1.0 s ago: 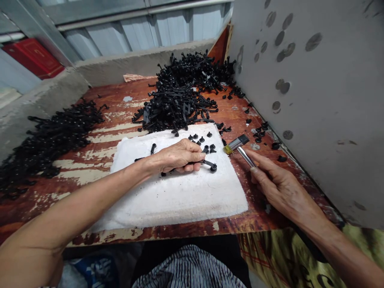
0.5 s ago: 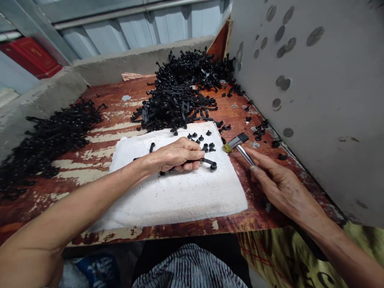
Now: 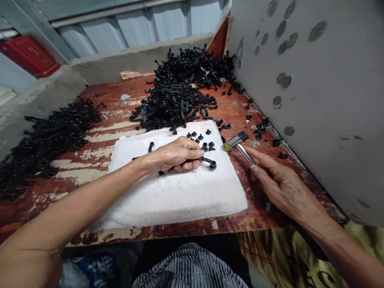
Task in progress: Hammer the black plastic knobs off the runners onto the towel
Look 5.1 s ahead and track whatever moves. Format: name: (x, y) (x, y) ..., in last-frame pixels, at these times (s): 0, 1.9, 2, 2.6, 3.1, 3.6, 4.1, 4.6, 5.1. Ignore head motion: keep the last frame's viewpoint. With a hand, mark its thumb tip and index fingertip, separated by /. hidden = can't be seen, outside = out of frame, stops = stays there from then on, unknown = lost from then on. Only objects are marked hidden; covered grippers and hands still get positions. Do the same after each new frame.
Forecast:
small mallet with yellow and black head: (251, 162) (244, 139) (221, 148) (225, 141) (233, 152) (240, 155) (241, 156) (265, 167) (235, 156)
black plastic runner with crossed arms: (200, 159) (193, 160) (193, 159) (194, 159) (214, 171) (207, 158) (214, 159) (196, 163) (187, 163)
left hand: (203, 154)/(196, 165) (204, 156)/(193, 164) (204, 156)/(193, 164) (203, 156)/(194, 164) (218, 169)/(208, 165) (211, 151)/(209, 159) (229, 150)/(211, 159) (203, 156)/(197, 159) (195, 151)/(192, 160)
right hand: (253, 165)/(245, 148) (242, 155)/(228, 128) (239, 158)/(222, 136) (239, 159)/(224, 136) (222, 153)/(230, 156) (225, 156)/(232, 159) (233, 160)/(232, 162) (266, 172)/(253, 164) (235, 160)/(229, 156)

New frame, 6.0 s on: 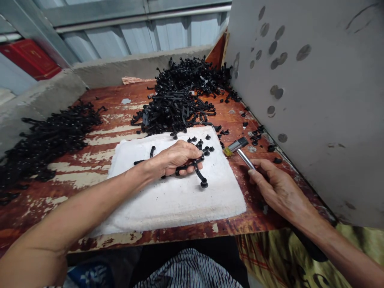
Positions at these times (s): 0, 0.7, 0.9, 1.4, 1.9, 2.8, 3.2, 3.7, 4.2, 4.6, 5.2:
small mallet with yellow and black head: (251, 167) (252, 165) (241, 159) (244, 150) (243, 153) (234, 147) (230, 151) (247, 149) (250, 155) stops
black plastic runner with crossed arms: (194, 164) (193, 162) (191, 162) (191, 162) (191, 163) (206, 161) (206, 165) (199, 150) stops
left hand: (202, 154)/(200, 162) (202, 155)/(197, 163) (201, 156)/(197, 164) (200, 156)/(197, 163) (200, 156)/(197, 165) (208, 154)/(205, 159) (211, 160)/(212, 163) (204, 147)/(202, 148) stops
right hand: (252, 170)/(246, 168) (253, 169)/(245, 153) (246, 166)/(235, 144) (243, 164)/(233, 140) (242, 167)/(232, 143) (223, 150)/(228, 149) (219, 154)/(225, 153) (238, 152)/(243, 153) (244, 158)/(247, 159) stops

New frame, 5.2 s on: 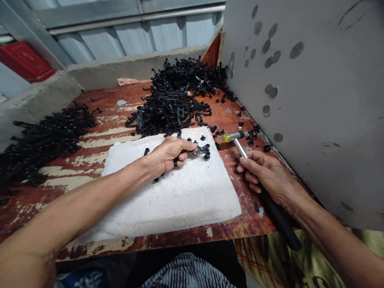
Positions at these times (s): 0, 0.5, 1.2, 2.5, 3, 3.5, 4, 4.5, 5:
small mallet with yellow and black head: (245, 157) (245, 157) (242, 156) (233, 157) (241, 159) (248, 161) (248, 161) (249, 160) (229, 172)
black plastic runner with crossed arms: (146, 154) (146, 154) (146, 154) (146, 154) (146, 154) (146, 154) (154, 173) (153, 163) (184, 171)
left hand: (197, 147)/(194, 149) (196, 147)/(193, 149) (195, 146)/(191, 147) (197, 146)/(193, 147) (128, 122)/(123, 127) (135, 163)/(142, 158) (151, 173)/(152, 170) (152, 158)/(151, 158) (189, 164)/(190, 167)
right hand: (237, 156)/(242, 162) (237, 157)/(242, 164) (244, 161)/(235, 143) (240, 161)/(228, 141) unknown

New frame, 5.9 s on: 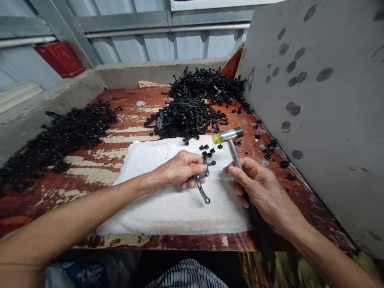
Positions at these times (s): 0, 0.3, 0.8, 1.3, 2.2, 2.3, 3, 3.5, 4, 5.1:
small mallet with yellow and black head: (239, 166) (249, 173) (252, 173) (252, 173) (233, 148) (225, 155) (232, 154) (225, 157) (240, 167) (239, 168)
black plastic runner with crossed arms: (199, 176) (194, 162) (193, 161) (193, 161) (193, 160) (192, 160) (198, 168) (201, 168) (200, 154) (200, 155)
left hand: (206, 168)/(202, 175) (200, 153)/(197, 159) (201, 153)/(197, 159) (200, 154)/(197, 158) (199, 153)/(196, 160) (199, 154)/(195, 160) (206, 163)/(200, 170) (208, 164)/(204, 167) (203, 153)/(201, 155) (203, 153)/(199, 152)
right hand: (228, 167)/(231, 173) (241, 174)/(244, 182) (242, 174)/(245, 181) (244, 175)/(245, 182) (237, 160)/(225, 139) (234, 161)/(221, 142) (221, 157)/(219, 151) (215, 157)/(221, 156) (232, 167)/(231, 171) (234, 168)/(231, 170)

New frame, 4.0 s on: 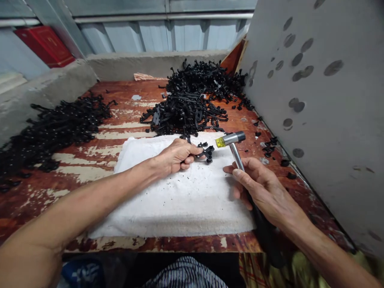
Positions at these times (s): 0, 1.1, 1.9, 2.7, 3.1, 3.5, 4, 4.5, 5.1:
small mallet with yellow and black head: (241, 167) (240, 168) (258, 150) (249, 169) (248, 175) (248, 175) (248, 175) (247, 174) (246, 147)
black plastic runner with crossed arms: (199, 152) (200, 153) (200, 153) (203, 157) (206, 159) (206, 158) (206, 159) (206, 160) (203, 159)
left hand: (202, 152)/(199, 153) (202, 151)/(198, 150) (201, 153)/(199, 153) (204, 149)/(203, 153) (209, 153)/(206, 159) (209, 152)/(206, 157) (209, 152)/(204, 157) (210, 152)/(205, 158) (207, 152)/(201, 156)
right hand: (233, 167)/(231, 171) (235, 168)/(231, 169) (255, 161)/(246, 135) (249, 172)/(241, 152) (248, 176)/(241, 159) (248, 176)/(240, 159) (247, 176)/(239, 159) (247, 174)/(239, 157) (248, 156)/(237, 134)

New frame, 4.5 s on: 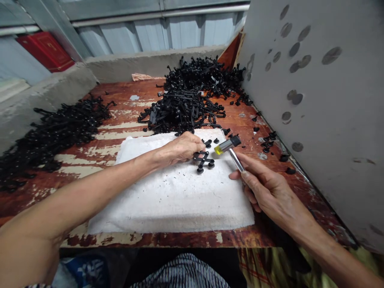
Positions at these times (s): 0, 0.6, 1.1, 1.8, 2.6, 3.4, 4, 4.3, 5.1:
small mallet with yellow and black head: (241, 169) (238, 141) (236, 148) (222, 162) (226, 157) (227, 157) (214, 141) (213, 141) (214, 144)
black plastic runner with crossed arms: (200, 156) (197, 156) (198, 160) (196, 163) (187, 151) stops
left hand: (205, 149)/(199, 155) (201, 149)/(195, 152) (205, 153)/(200, 160) (199, 156)/(197, 169) (193, 145)/(185, 155) (193, 144)/(182, 154) stops
right hand: (240, 169)/(234, 153) (241, 151)/(230, 129) (227, 151)/(223, 136) (212, 163)/(214, 160) (219, 159)/(222, 160) (221, 159)/(224, 161) (223, 147)/(210, 127) (222, 147)/(208, 127) (221, 151)/(209, 132)

